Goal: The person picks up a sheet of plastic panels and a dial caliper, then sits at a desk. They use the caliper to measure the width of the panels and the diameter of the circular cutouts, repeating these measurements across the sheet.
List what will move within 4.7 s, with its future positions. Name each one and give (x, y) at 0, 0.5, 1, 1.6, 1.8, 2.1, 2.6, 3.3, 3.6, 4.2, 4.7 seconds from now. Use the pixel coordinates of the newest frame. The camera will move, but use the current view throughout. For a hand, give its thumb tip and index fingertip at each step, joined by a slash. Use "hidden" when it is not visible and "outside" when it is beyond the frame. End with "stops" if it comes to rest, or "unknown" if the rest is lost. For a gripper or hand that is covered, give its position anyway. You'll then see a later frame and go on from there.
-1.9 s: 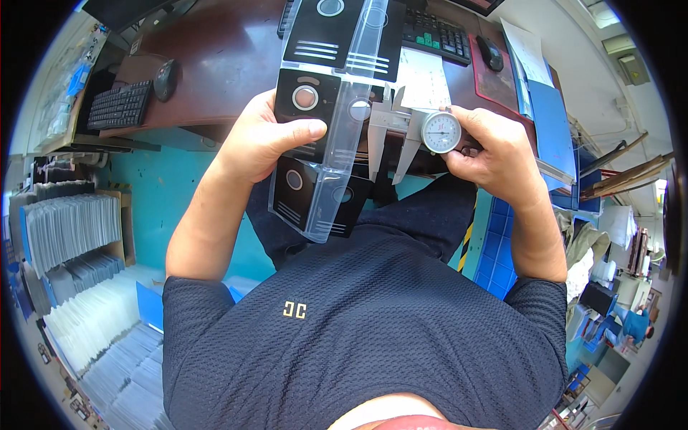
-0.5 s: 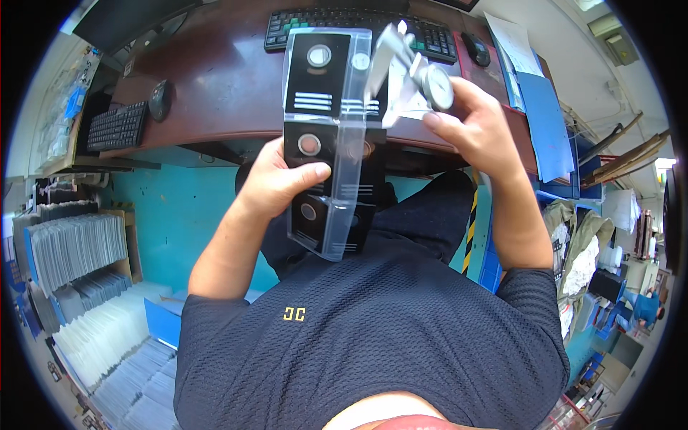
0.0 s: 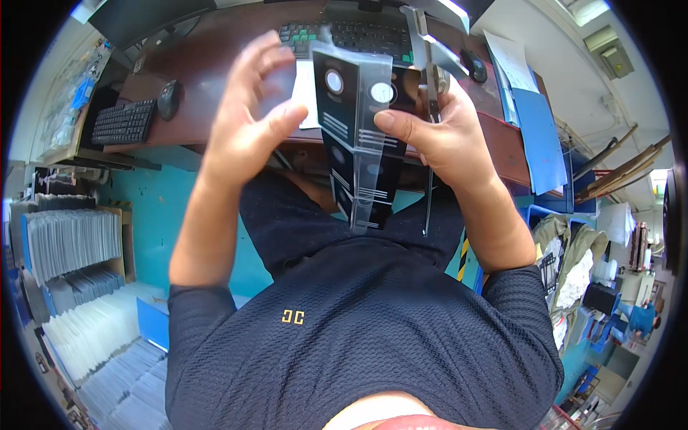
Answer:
clear sheet of black plastic panels: (365, 140) (307, 147) (303, 161) (303, 154) (305, 157) (303, 155) (366, 200) (375, 76) (405, 71) (399, 71) (385, 112)
metal dial caliper: (432, 84) (451, 101) (441, 140) (434, 139) (434, 142) (432, 141) (454, 76) (506, 50) (519, 31) (537, 39) (447, 76)
left hand: (312, 113)/(294, 50) (345, 108)/(331, 100) (340, 123)/(320, 116) (341, 125)/(321, 116) (343, 128)/(322, 118) (346, 129)/(323, 120) (335, 173)/(356, 164) (264, 59)/(250, 9) (298, 83)/(268, 43) (336, 84)/(348, 50) (376, 58)/(386, 45)
right hand: (377, 118)/(390, 86) (427, 155)/(433, 104) (459, 157)/(453, 118) (457, 153)/(445, 115) (456, 155)/(444, 118) (452, 156)/(444, 119) (430, 113)/(426, 82) (462, 57)/(464, 42) (482, 35)/(486, 33) (496, 34)/(494, 31) (407, 83)/(405, 80)

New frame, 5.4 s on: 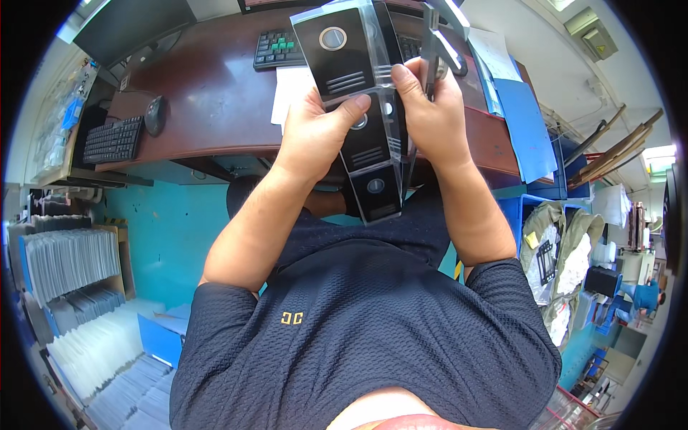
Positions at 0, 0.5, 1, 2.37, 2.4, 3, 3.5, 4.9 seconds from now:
clear sheet of black plastic panels: (360, 116) (361, 124) (371, 108) (361, 147) (361, 147) (293, 118) (299, 114) (303, 117)
metal dial caliper: (432, 59) (438, 60) (430, 61) (422, 79) (423, 78) (423, 112) (407, 142) (405, 147)
left hand: (370, 100)/(362, 79) (358, 96)/(347, 73) (387, 142)/(379, 122) (352, 152)/(358, 115) (353, 154)/(357, 114) (279, 104)/(293, 76) (280, 96)/(293, 67) (286, 101)/(299, 72)
right hand: (393, 71)/(400, 74) (398, 64)/(404, 67) (394, 70)/(407, 69) (379, 93)/(390, 84) (380, 92)/(391, 83) (424, 147)/(423, 113) (425, 156)/(415, 121) (424, 156)/(416, 126)

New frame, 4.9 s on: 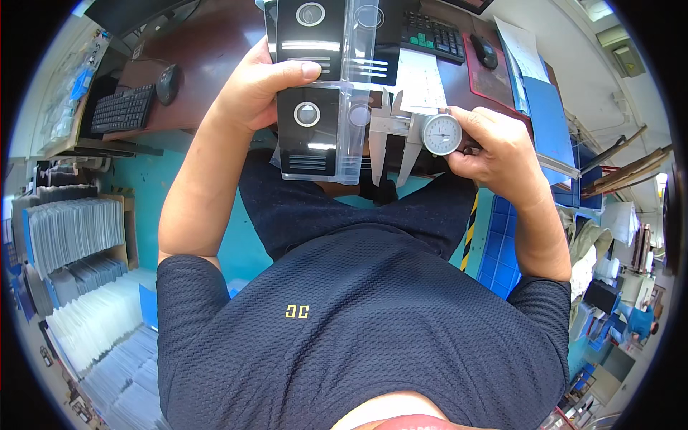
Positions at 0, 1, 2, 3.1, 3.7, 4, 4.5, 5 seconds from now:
clear sheet of black plastic panels: (331, 88) (330, 88) (330, 86) (330, 89) (320, 120) stops
left hand: (314, 69)/(330, 40) (315, 69)/(329, 40) (315, 67)/(330, 37) (314, 70)/(331, 43) (306, 132)/(324, 87) (310, 148)/(326, 108) (313, 151)/(329, 109) (314, 151)/(331, 117)

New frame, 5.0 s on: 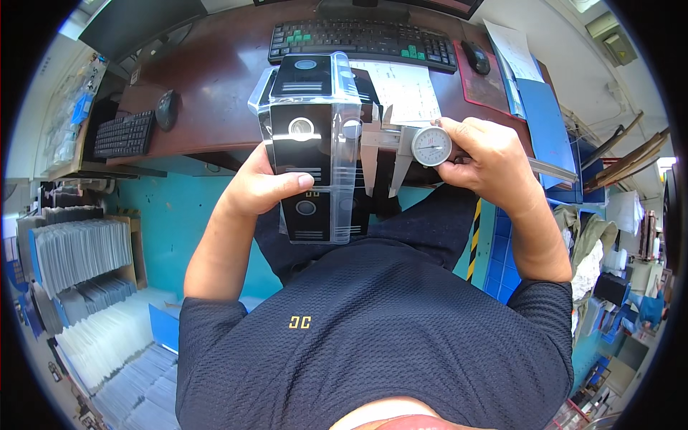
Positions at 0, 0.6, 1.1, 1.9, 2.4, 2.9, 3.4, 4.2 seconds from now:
clear sheet of black plastic panels: (315, 148) (316, 150) (335, 179) (330, 159) (331, 159) (333, 155) (335, 158) (362, 153)
metal dial caliper: (427, 145) (426, 145) (425, 157) (447, 138) (446, 140) (444, 139) (444, 143) (399, 79)
left hand: (309, 180)/(324, 144) (308, 182)/(325, 135) (281, 120)/(333, 123) (302, 176)/(322, 144) (304, 174)/(323, 135) (308, 171)/(324, 130) (309, 172)/(327, 135) (388, 116)/(396, 86)
right hand: (449, 158)/(441, 121) (445, 157)/(442, 124) (445, 167)/(438, 136) (463, 152)/(458, 118) (462, 153)/(457, 120) (461, 153)/(457, 119) (461, 156)/(457, 123) (372, 130)/(371, 84)

